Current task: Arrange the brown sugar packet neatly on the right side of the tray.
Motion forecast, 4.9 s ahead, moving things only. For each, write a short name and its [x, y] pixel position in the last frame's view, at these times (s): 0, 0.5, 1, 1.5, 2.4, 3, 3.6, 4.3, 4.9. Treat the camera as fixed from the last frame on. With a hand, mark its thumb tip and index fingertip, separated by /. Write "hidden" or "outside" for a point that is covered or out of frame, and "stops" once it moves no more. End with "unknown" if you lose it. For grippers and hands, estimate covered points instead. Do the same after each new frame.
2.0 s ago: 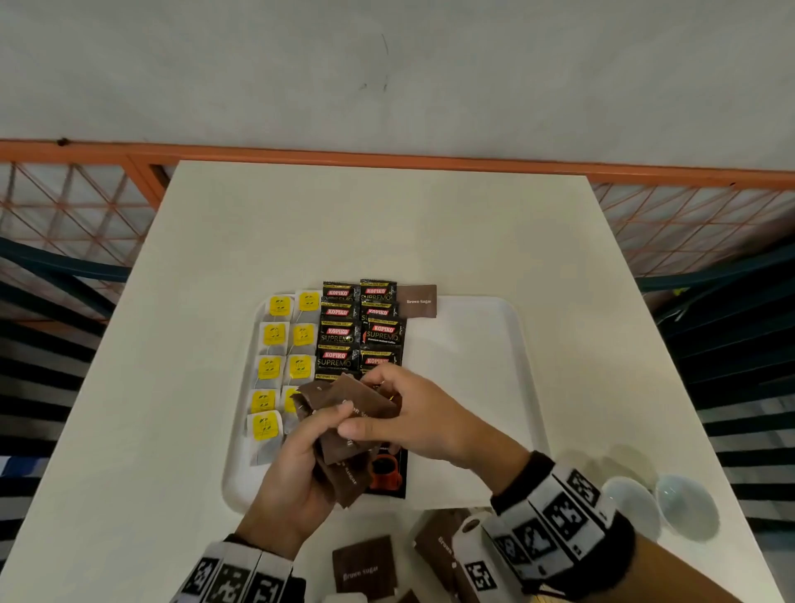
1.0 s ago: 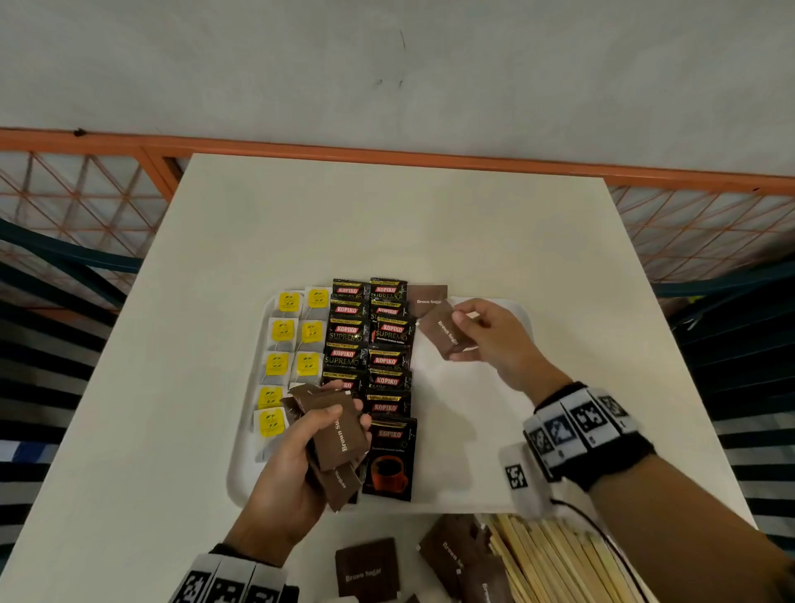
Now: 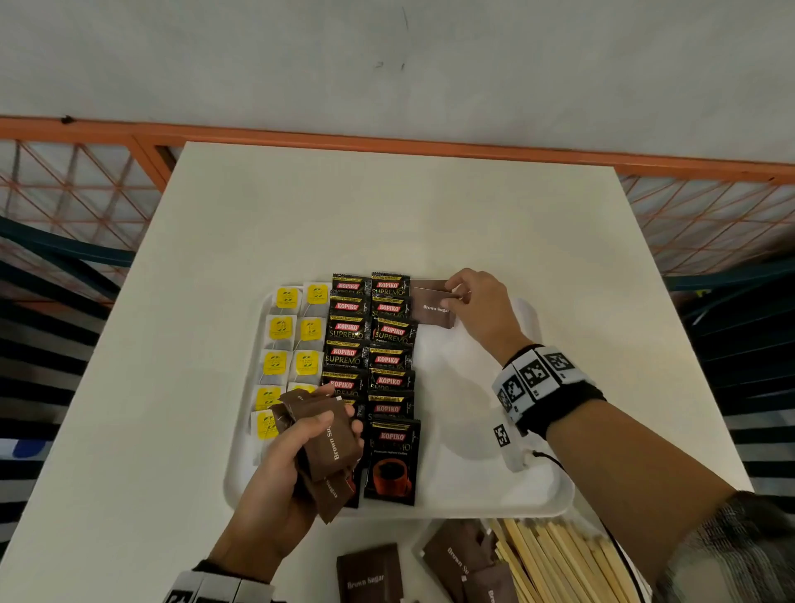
bunch of brown sugar packets: [323, 450] [346, 439] [345, 452] [342, 443] [322, 440] [331, 446] [318, 426] [322, 424] [311, 396]
brown sugar packet: hidden hidden [371, 412] [415, 368] [436, 319] stops
brown sugar packet: hidden hidden hidden hidden hidden [362, 412] [401, 369] [435, 336] [436, 340]
brown sugar packet: hidden hidden hidden hidden hidden hidden hidden [351, 481] [379, 445]
left hand: [332, 420]/[347, 383] [358, 405]/[369, 371] [365, 410]/[385, 382] [349, 405]/[368, 385] [329, 407]/[348, 388] [349, 401]/[369, 384] [336, 394]/[350, 378] [331, 406]/[358, 388] [326, 386]/[336, 355]
right hand: [446, 301]/[449, 288] [398, 353]/[398, 349] [383, 406]/[381, 390] [434, 368]/[441, 361] [450, 325]/[463, 319] [369, 395]/[364, 368] [424, 367]/[434, 360] [449, 337]/[460, 339] [392, 427]/[385, 415]

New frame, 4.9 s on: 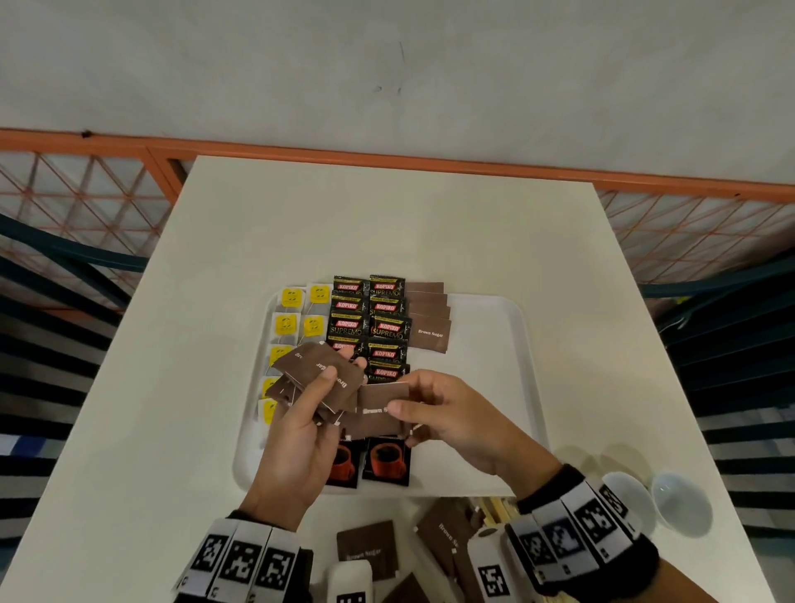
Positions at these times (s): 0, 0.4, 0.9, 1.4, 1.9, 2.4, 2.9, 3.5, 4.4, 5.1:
bunch of brown sugar packets: [317, 379] [314, 398] [307, 400] [344, 408] [338, 408] [339, 406] [342, 411] [340, 410] [348, 429] [343, 425]
brown sugar packet: [379, 410] [437, 350] [429, 342] [431, 335] stops
brown sugar packet: hidden hidden hidden [377, 400] [405, 374] [378, 383] [403, 370] [433, 349] stops
brown sugar packet: hidden hidden hidden hidden hidden hidden hidden hidden [398, 408] [413, 392]
left hand: [331, 369]/[339, 344] [325, 387]/[313, 345] [313, 399]/[311, 356] [364, 409]/[358, 355] [359, 405]/[349, 361] [360, 397]/[360, 361] [352, 395]/[354, 364] [339, 409]/[353, 368] [367, 419]/[369, 385] [361, 409]/[356, 382]
right hand: [389, 407]/[383, 398] [452, 360]/[442, 352] [445, 344]/[454, 340] [383, 378]/[380, 380] [407, 368]/[407, 360] [390, 402]/[372, 391] [424, 364]/[419, 357] [451, 341]/[461, 337] [410, 419]/[410, 414] [431, 391]/[425, 386]

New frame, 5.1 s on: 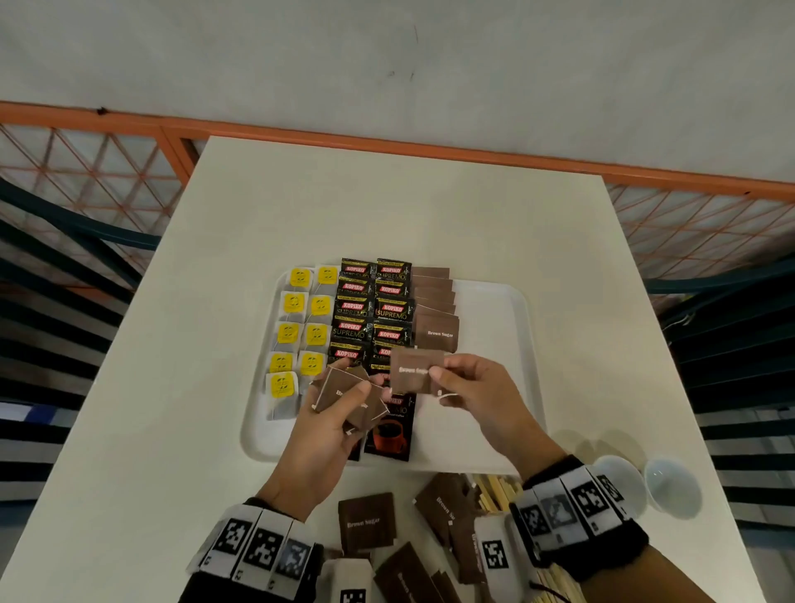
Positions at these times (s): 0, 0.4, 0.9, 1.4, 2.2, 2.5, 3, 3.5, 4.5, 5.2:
bunch of brown sugar packets: [348, 398] [323, 397] [332, 396] [358, 415] [342, 439] [353, 442] [385, 479] hidden hidden hidden
brown sugar packet: [416, 370] [442, 346] [437, 349] [437, 343] [437, 343] [437, 343] [437, 343] [437, 343] hidden hidden
brown sugar packet: hidden hidden hidden [389, 396] [440, 360] stops
brown sugar packet: hidden hidden hidden hidden hidden [371, 436] [423, 463] [498, 460] [437, 382] [437, 367]
brown sugar packet: hidden hidden hidden hidden hidden hidden hidden [419, 561] [378, 485] [448, 393]
left hand: [366, 384]/[361, 357] [344, 384]/[332, 345] [330, 390]/[346, 356] [371, 409]/[377, 372] [350, 437]/[355, 406] [362, 446]/[364, 413] [415, 478]/[416, 451] [393, 486]/[428, 502] [362, 485]/[366, 471] [381, 542]/[378, 499]
right hand: [433, 370]/[428, 365] [452, 346]/[457, 345] [455, 343]/[466, 336] [398, 404]/[398, 400] [446, 359]/[461, 360] [452, 351]/[466, 348] [431, 464]/[429, 439] [516, 458]/[517, 455] [450, 381]/[464, 377] [455, 385]/[463, 380]

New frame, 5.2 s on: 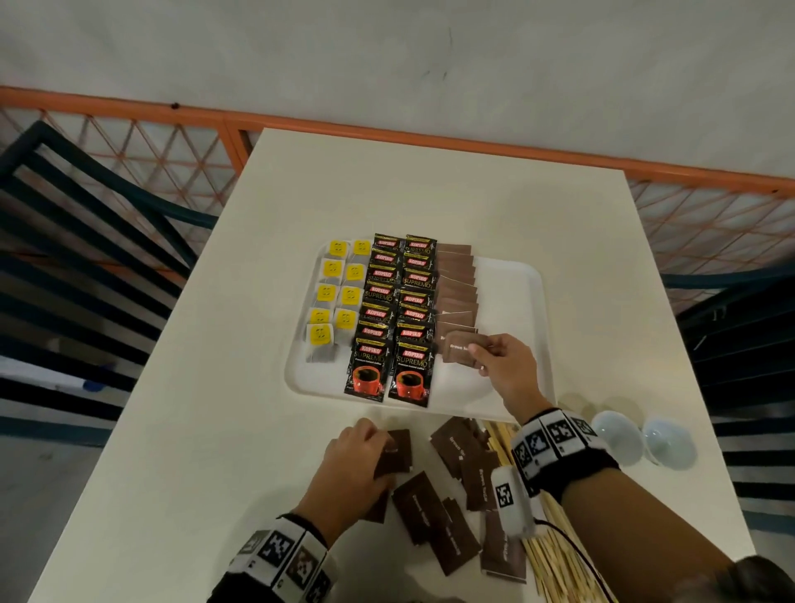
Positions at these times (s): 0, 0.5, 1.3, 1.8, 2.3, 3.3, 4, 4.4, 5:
small stack of brown sugar packets: [393, 451] [385, 449] [368, 504] [413, 506] [426, 521] [391, 436] [382, 406] [350, 398] [356, 389]
brown sugar packet: [376, 506] [376, 506] [349, 526] hidden hidden hidden hidden hidden hidden
pile of brown sugar packets: [462, 450] [462, 450] [442, 446] [492, 431] [476, 503] [469, 495] stops
overlapping brown sugar packets: [435, 521] [435, 521] [435, 521] [452, 534] [456, 541] [433, 467] hidden hidden hidden
brown sugar packet: hidden hidden hidden hidden hidden [465, 446] [464, 388] [478, 372] [458, 353]
left hand: [400, 465]/[398, 433] [393, 456]/[386, 422] [362, 526]/[366, 487] [405, 530]/[417, 499] [415, 548]/[438, 501] [400, 453]/[397, 409] [382, 412]/[383, 373] [354, 401]/[355, 368] [357, 389]/[360, 356]
right hand: [471, 344]/[479, 343] [467, 346]/[481, 341] [433, 462]/[459, 420] [469, 442]/[490, 419] [471, 568]/[499, 518] [461, 457]/[458, 443] [466, 390]/[461, 377] [480, 371]/[489, 368] [467, 352]/[484, 351]

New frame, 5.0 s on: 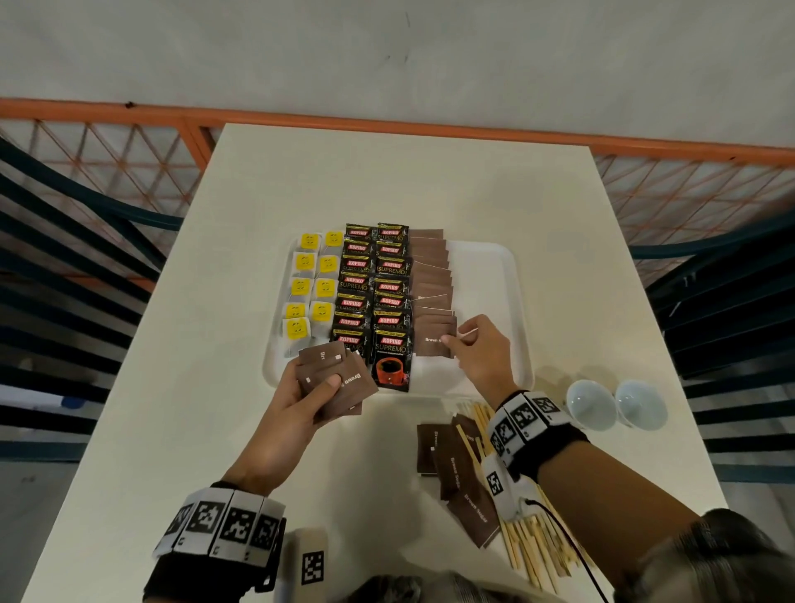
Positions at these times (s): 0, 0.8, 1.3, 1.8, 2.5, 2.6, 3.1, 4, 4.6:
small stack of brown sugar packets: [335, 379] [362, 371] [345, 368] [371, 380] [336, 374] [329, 375] [343, 377] [341, 365] [396, 393]
brown sugar packet: hidden [384, 366] [421, 347] [413, 383] [433, 363] [446, 366] [435, 355] [435, 342] [435, 342]
brown sugar packet: hidden hidden hidden hidden hidden hidden hidden [398, 371] [435, 357]
left hand: [334, 378]/[336, 345] [362, 359]/[365, 336] [346, 361]/[335, 315] [386, 374]/[405, 375] [342, 373]/[352, 358] [337, 372]/[339, 345] [353, 378]/[344, 332] [330, 355]/[340, 330] [391, 382]/[414, 374]
right hand: [444, 334]/[461, 332] [397, 367]/[394, 363] [436, 349]/[430, 335] [407, 363]/[418, 334] [448, 369]/[449, 364] [459, 373]/[460, 368] [446, 359]/[459, 353] [398, 385]/[402, 357] [435, 372]/[429, 363]

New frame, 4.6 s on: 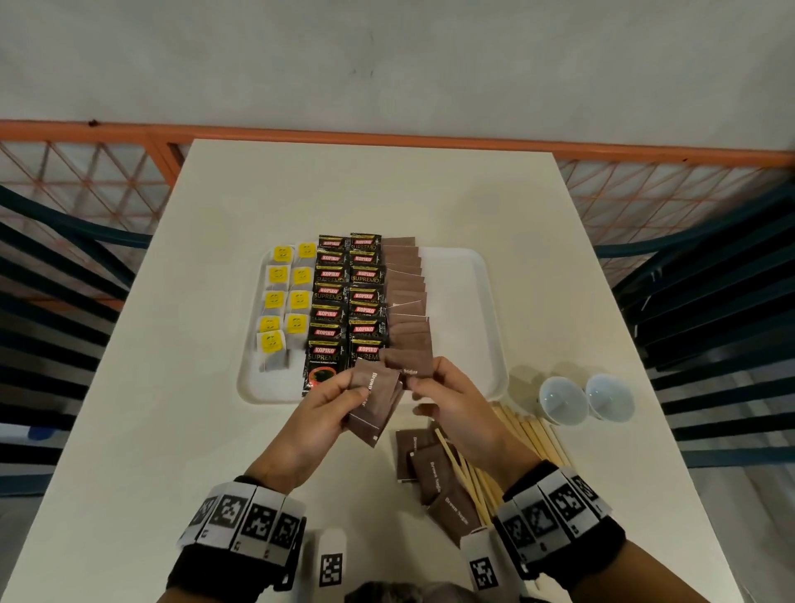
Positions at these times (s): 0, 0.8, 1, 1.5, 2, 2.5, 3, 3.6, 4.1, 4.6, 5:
small stack of brown sugar packets: [371, 400] [346, 407] [353, 403] [365, 411] [367, 407] [360, 406] [332, 401] [361, 415] [389, 412] [385, 395] [385, 410]
brown sugar packet: [409, 363] [411, 371] [409, 374] hidden hidden hidden [408, 385] [408, 385] [431, 381] [418, 381] [407, 381]
brown sugar packet: hidden hidden hidden [392, 387] [413, 375] [397, 375] [414, 365] [391, 369] [401, 375] [414, 355] [418, 361]
left hand: [366, 390]/[388, 381] [342, 396]/[347, 375] [349, 394]/[354, 372] [366, 390]/[370, 379] [357, 385]/[365, 375] [368, 394]/[366, 370] [319, 399]/[321, 374] [348, 408]/[357, 386] [391, 409]/[402, 358] [385, 385]/[395, 342] [381, 394]/[378, 349]
right hand: [410, 378]/[404, 369] [421, 372]/[431, 369] [419, 363]/[433, 360] [402, 382]/[392, 356] [424, 368]/[418, 337] [409, 363]/[398, 352] [426, 354]/[417, 348] [411, 368]/[401, 364] [446, 369]/[428, 367] [421, 377]/[422, 339] [419, 372]/[426, 354]

